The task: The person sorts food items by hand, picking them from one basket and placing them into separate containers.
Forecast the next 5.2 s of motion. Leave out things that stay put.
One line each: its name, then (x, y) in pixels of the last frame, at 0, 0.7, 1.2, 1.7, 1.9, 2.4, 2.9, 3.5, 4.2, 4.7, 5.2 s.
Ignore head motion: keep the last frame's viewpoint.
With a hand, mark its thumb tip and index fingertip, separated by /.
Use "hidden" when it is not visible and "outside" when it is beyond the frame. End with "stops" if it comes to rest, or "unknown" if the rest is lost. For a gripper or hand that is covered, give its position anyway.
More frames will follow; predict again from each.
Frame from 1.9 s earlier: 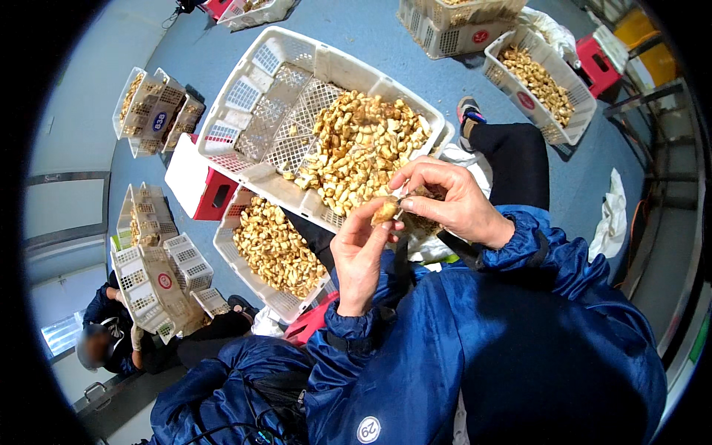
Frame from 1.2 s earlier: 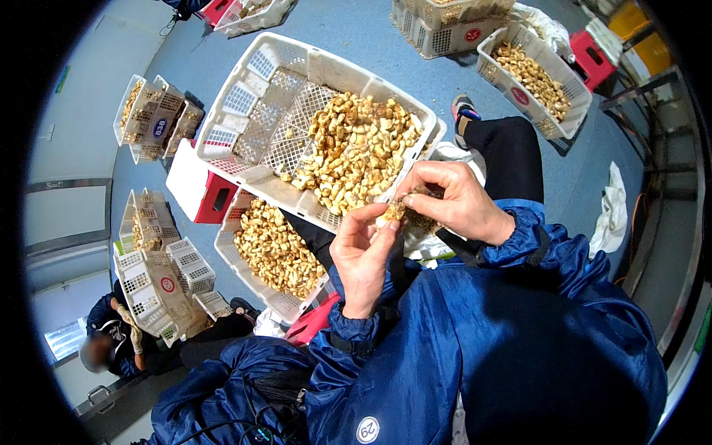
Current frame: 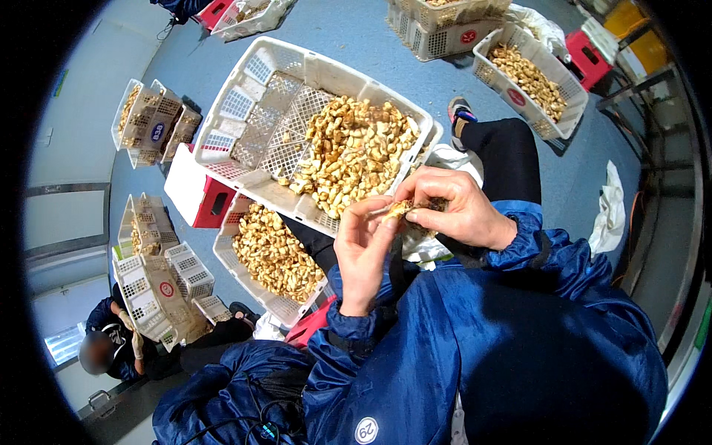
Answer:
small metal paring blade: hidden (407, 209) (423, 203) (435, 193) (435, 188) (390, 182) (395, 190) (402, 200) stops
tan mushroom piece: (397, 209) (396, 222) (366, 218) hidden hidden hidden hidden hidden hidden hidden hidden
pale yellow mushroom piece: hidden hidden hidden hidden hidden (378, 193) (392, 203) (390, 210) (398, 210) (392, 215) (392, 217)
left hand: (395, 220)/(388, 207) (403, 229)/(394, 214) (357, 237)/(351, 227) (347, 197)/(340, 190) (359, 189)/(351, 184) (375, 193)/(372, 178) (386, 213)/(384, 194) (393, 219)/(386, 208) (392, 221)/(391, 206) (394, 221)/(392, 207) (400, 226)/(396, 209)
right hand: (414, 216)/(426, 212) (413, 211)/(426, 212) (425, 206)/(421, 205) (446, 196)/(445, 188) (448, 192)/(448, 184) (399, 185)/(400, 184) (407, 207)/(415, 205) (409, 206)/(409, 200) (410, 199)/(412, 200) (412, 207)/(416, 204) (410, 210)/(418, 209)

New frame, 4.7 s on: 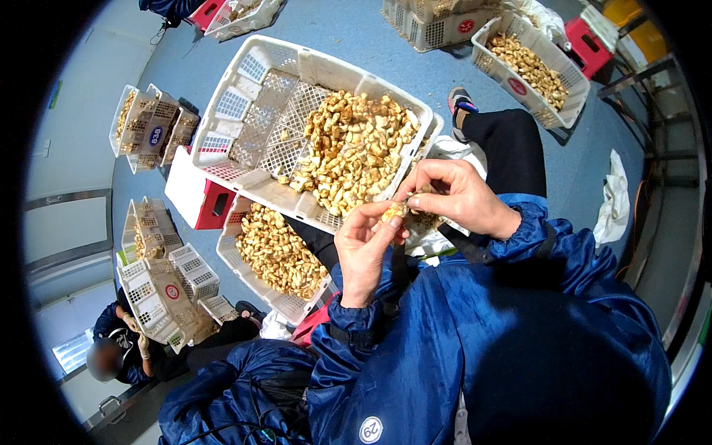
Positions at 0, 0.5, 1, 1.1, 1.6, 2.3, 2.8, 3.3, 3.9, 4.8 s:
small metal paring blade: (407, 199) (409, 200) (410, 200) (405, 206) (408, 203) (410, 200) (431, 193) (434, 191) (400, 184) (401, 211)
pale yellow mushroom piece: (394, 212) (394, 215) (392, 214) (393, 212) (394, 212) (377, 224) hidden hidden hidden hidden
left hand: (396, 219)/(393, 204) (403, 224)/(398, 206) (398, 224)/(392, 205) (399, 220)/(391, 201) (399, 221)/(386, 204) (376, 230)/(364, 219) (353, 213)/(332, 201) (357, 188)/(349, 179) (361, 194)/(365, 192) (395, 216)/(400, 213)
right hand: (414, 205)/(418, 202) (412, 207)/(420, 206) (417, 200)/(423, 199) (416, 209)/(426, 206) (413, 203)/(422, 202) (416, 200)/(417, 201) (441, 198)/(447, 191) (443, 193)/(444, 188) (413, 185)/(422, 179) (410, 209)/(408, 199)

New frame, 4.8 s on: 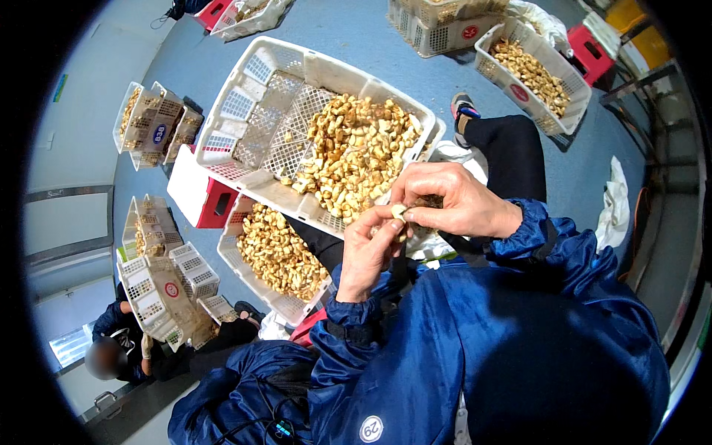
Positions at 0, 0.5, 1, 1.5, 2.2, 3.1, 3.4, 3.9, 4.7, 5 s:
cream mushroom piece: (398, 212) (402, 233) (402, 223) (398, 204) (393, 210) (379, 210) (388, 207) (392, 208) (393, 214) (398, 211)
brown-capped mushroom: hidden (382, 265) (387, 259) (386, 260) (383, 262) (382, 262) (386, 260) (382, 251) (377, 235) (377, 235)
left hand: (396, 218)/(401, 215) (394, 231)/(410, 233) (394, 217)/(408, 218) (401, 216)/(401, 212) (381, 216)/(404, 227) (379, 218)/(383, 197) (387, 215)/(388, 197) (386, 212)/(388, 209) (398, 223)/(391, 211) (399, 223)/(391, 214)
right hand: (411, 210)/(410, 200) (416, 221)/(417, 216) (423, 212)/(418, 207) (411, 200)/(413, 196) (413, 200)/(412, 198) (406, 215)/(419, 211) (409, 212)/(423, 208) (407, 206)/(410, 201) stops

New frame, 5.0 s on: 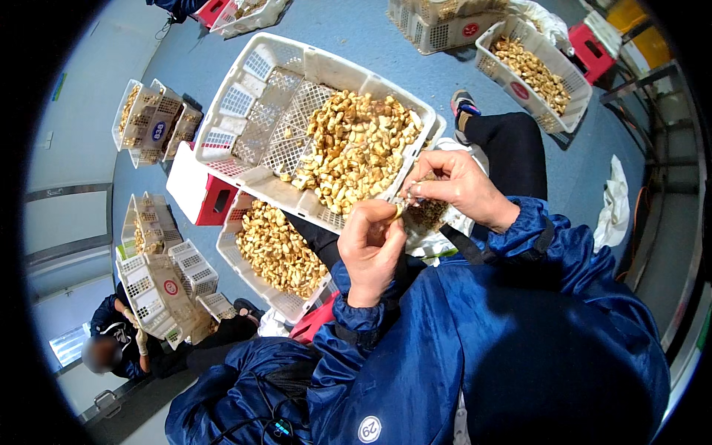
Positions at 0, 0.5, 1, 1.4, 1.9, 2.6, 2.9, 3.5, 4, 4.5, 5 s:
brown-capped mushroom: (378, 232) (379, 232) (379, 232) (377, 233) (375, 234) hidden hidden (330, 256) (389, 203) (395, 205) (398, 198)
left hand: (400, 220)/(392, 211) (398, 217)/(392, 203) (399, 219)/(392, 205) (401, 220)/(395, 206) (397, 217)/(390, 205) (394, 211)/(392, 204) (385, 214)/(384, 208) (294, 234)/(312, 214) (384, 201)/(382, 184) (386, 199)/(385, 184) (399, 203)/(393, 190)
right hand: (412, 194)/(416, 196) (414, 203)/(417, 198) (411, 200)/(414, 200) (413, 201)/(425, 203) (409, 205)/(420, 204) (407, 204)/(424, 204) (417, 191)/(418, 193) (419, 231)/(432, 224) (405, 222)/(410, 214) (422, 209)/(432, 205) (413, 185)/(417, 184)

